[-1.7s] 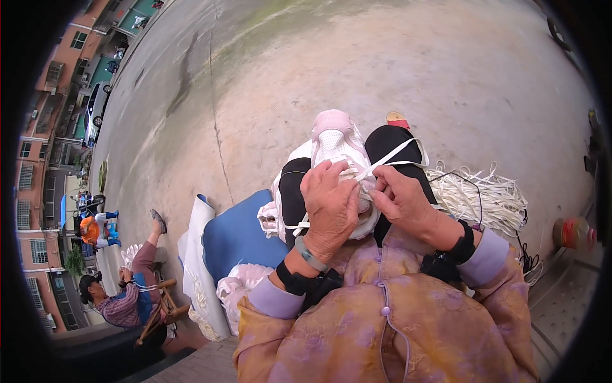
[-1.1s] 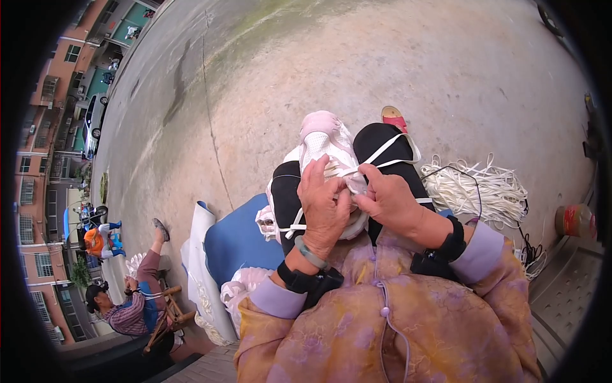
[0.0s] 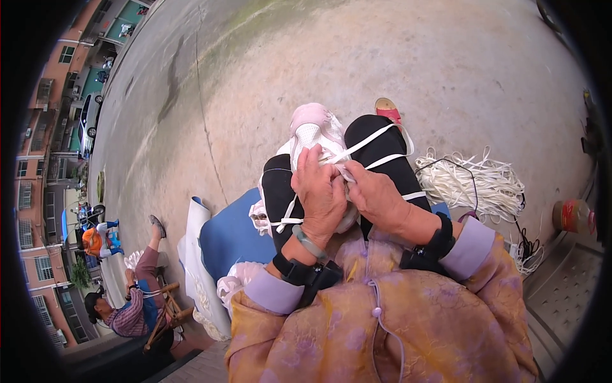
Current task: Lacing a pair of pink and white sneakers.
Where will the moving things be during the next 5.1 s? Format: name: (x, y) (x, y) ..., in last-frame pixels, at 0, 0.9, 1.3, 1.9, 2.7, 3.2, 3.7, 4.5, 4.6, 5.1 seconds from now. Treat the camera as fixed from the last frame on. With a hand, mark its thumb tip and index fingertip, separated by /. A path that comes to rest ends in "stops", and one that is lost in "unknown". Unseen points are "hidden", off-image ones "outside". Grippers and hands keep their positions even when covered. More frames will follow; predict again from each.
pink and white sneaker upper: (318, 146) (321, 168) stops
white shoelace: (337, 159) (322, 184) (323, 179) (326, 185) (320, 189) (321, 186) (332, 186) stops
left hand: (338, 177)/(335, 173) (263, 220)/(259, 211) (304, 192)/(301, 184) (285, 248)/(282, 250) (261, 256)/(262, 247) (237, 242)/(233, 232) (229, 248)/(229, 251) (290, 216)/(296, 226) (298, 214)/(304, 225) (290, 192)/(298, 194)
right hand: (350, 187)/(348, 169) (354, 171)/(360, 155) (360, 164)/(363, 163) (358, 177)/(354, 168) (362, 191)/(363, 178) (386, 183)/(387, 176) (467, 165)/(465, 160) (370, 191)/(366, 195) (363, 185)/(359, 188) (357, 170)/(355, 171)

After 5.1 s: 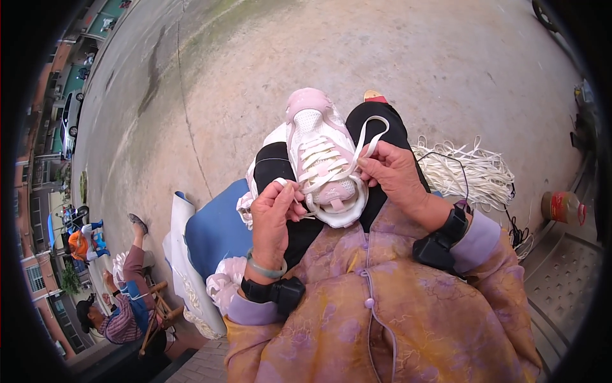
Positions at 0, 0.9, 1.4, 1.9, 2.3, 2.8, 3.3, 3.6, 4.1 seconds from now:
white shoelace: (330, 175) (326, 177) (327, 170) (322, 166) (320, 166) (321, 164) stops
left hand: (287, 184)/(296, 186) (293, 197)/(292, 192) (298, 190)/(296, 183) (303, 187)/(300, 181) (303, 184)/(299, 178) (305, 185)/(302, 177) (304, 182)/(300, 176) (301, 180)/(296, 175) (307, 181)/(302, 172)
right hand: (360, 159)/(358, 161) (352, 168)/(367, 169) (340, 210)/(327, 194) (329, 193)/(325, 187) (327, 191)/(327, 190) (326, 189)/(319, 189) stops

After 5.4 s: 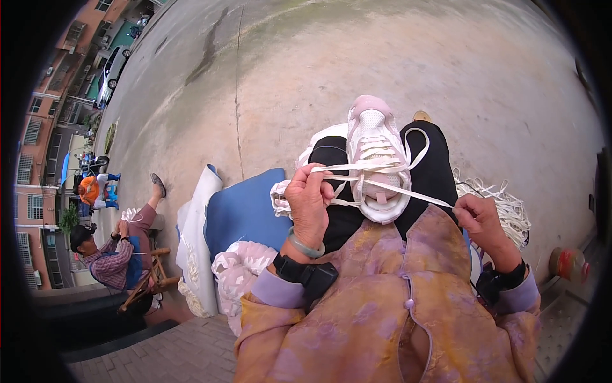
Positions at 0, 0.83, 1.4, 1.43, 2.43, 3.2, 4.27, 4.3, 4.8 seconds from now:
pink and white sneaker upper: (378, 158) (377, 142) (379, 147) (378, 151) (376, 155) (383, 156) (366, 145) stops
pink and white sneaker upper: hidden hidden hidden hidden hidden (284, 194) (251, 186) (250, 187) (296, 153)
white shoelace: (373, 169) (390, 161) (389, 165) (388, 166) (365, 174) (399, 157) stops
knotted white string: hidden hidden hidden hidden (325, 200) (325, 200) (325, 200) (325, 200) (301, 196)
left hand: (320, 169)/(324, 167) (390, 182)/(391, 173) (382, 187)/(382, 184) (378, 191)/(378, 189) (309, 235)/(306, 233) (288, 206)/(287, 199) (214, 172)/(219, 156) (216, 171)/(220, 156) (247, 160)/(252, 151)
right hand: (455, 212)/(456, 213) (403, 189)/(407, 165) (403, 187)/(408, 158) (403, 186)/(410, 155) (408, 176)/(408, 160) (422, 188)/(428, 154) (360, 191)/(353, 172) (346, 203)/(340, 185) (303, 198)/(313, 197)

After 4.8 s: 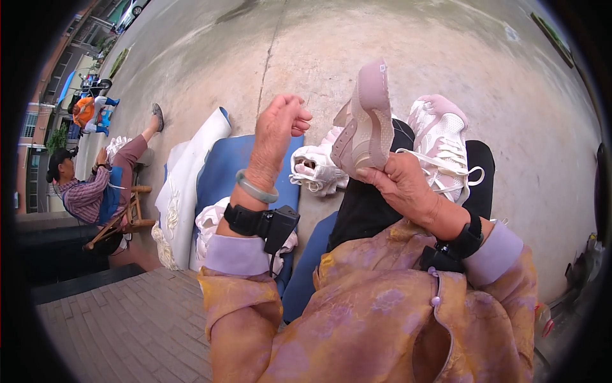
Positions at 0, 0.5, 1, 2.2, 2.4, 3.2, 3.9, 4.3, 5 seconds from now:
pink and white sneaker upper: (366, 124) (379, 129) (440, 193) (426, 167) (426, 164) (423, 163) (406, 177) (404, 181) (424, 174)
white shoelace: hidden hidden hidden hidden hidden hidden hidden (451, 223) (482, 205)
knotted white string: (358, 173) (333, 161) (392, 229) hidden hidden hidden hidden hidden hidden
left hand: (302, 111)/(307, 104) (323, 157)/(322, 172) (382, 231)/(365, 233) (421, 203)/(416, 170) (423, 185)/(423, 156) (418, 186)/(415, 152) (436, 201)/(404, 152) (436, 205)/(396, 152) (426, 212)/(418, 157)
right hand: (359, 175)/(368, 176) (386, 150)/(373, 152) (481, 201)/(455, 173) (445, 208)/(463, 181) (450, 190)/(462, 172) (452, 195)/(459, 181) (455, 226)/(453, 222) (451, 225)/(450, 221) (488, 210)/(487, 211)

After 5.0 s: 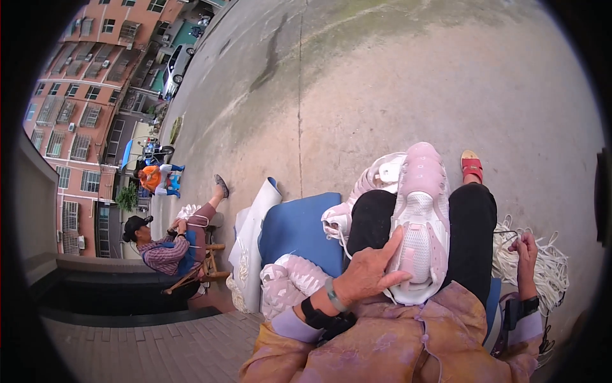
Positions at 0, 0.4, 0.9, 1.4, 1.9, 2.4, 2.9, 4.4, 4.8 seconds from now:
pink and white sneaker upper: (419, 235) (421, 222) (418, 221) (418, 221) (418, 221) (418, 221) (418, 221) (420, 228) (420, 227)
white shoelace: (512, 239) (456, 280) (465, 248) (441, 252) (441, 234) (446, 241) (429, 245) (423, 219) (422, 220)
left hand: (407, 277)/(398, 226) (421, 282)/(423, 228) (409, 273)/(426, 254) (400, 243)/(399, 240) (415, 240)/(410, 239) (392, 256)/(391, 258) (422, 248)/(423, 245) (415, 221)/(408, 219) (416, 221)/(408, 219)
right hand: (518, 244)/(518, 245) (458, 288)/(459, 286) (521, 230)/(518, 227) (519, 212)/(520, 196) (466, 225)/(470, 229) (501, 220)/(504, 227) (430, 255)/(430, 241) (436, 225)/(439, 222) (437, 226)/(439, 224)

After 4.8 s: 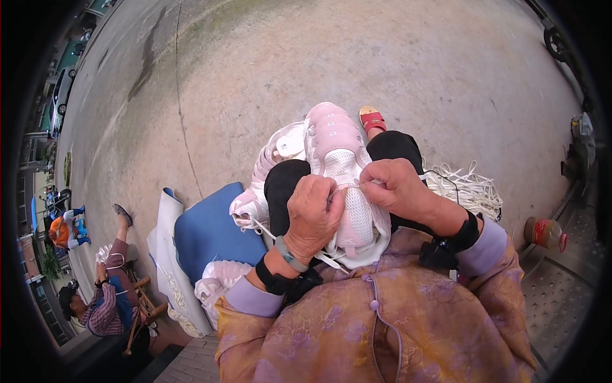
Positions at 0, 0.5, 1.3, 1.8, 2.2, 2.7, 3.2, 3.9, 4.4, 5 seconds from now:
white shoelace: (348, 186) (345, 188) (337, 189) (346, 178) (372, 189) (348, 186) (345, 187) (346, 186) (302, 197) (348, 184)
left hand: (341, 189)/(333, 189) (338, 197)/(332, 192) (329, 197)/(327, 192) (333, 186)/(331, 177) (331, 194)/(329, 185) (339, 195)/(336, 189) (341, 198)/(335, 190) (342, 193)/(339, 191) (181, 229)/(184, 234) (305, 206)/(307, 197)
right hand: (366, 187)/(367, 184) (358, 188)/(360, 185) (346, 191)/(346, 185) (364, 208)/(366, 174) (382, 241)/(404, 168) (364, 199)/(360, 178) (360, 201)/(356, 187) (363, 203)/(356, 185) (378, 189)/(371, 179) (392, 180)/(394, 176)

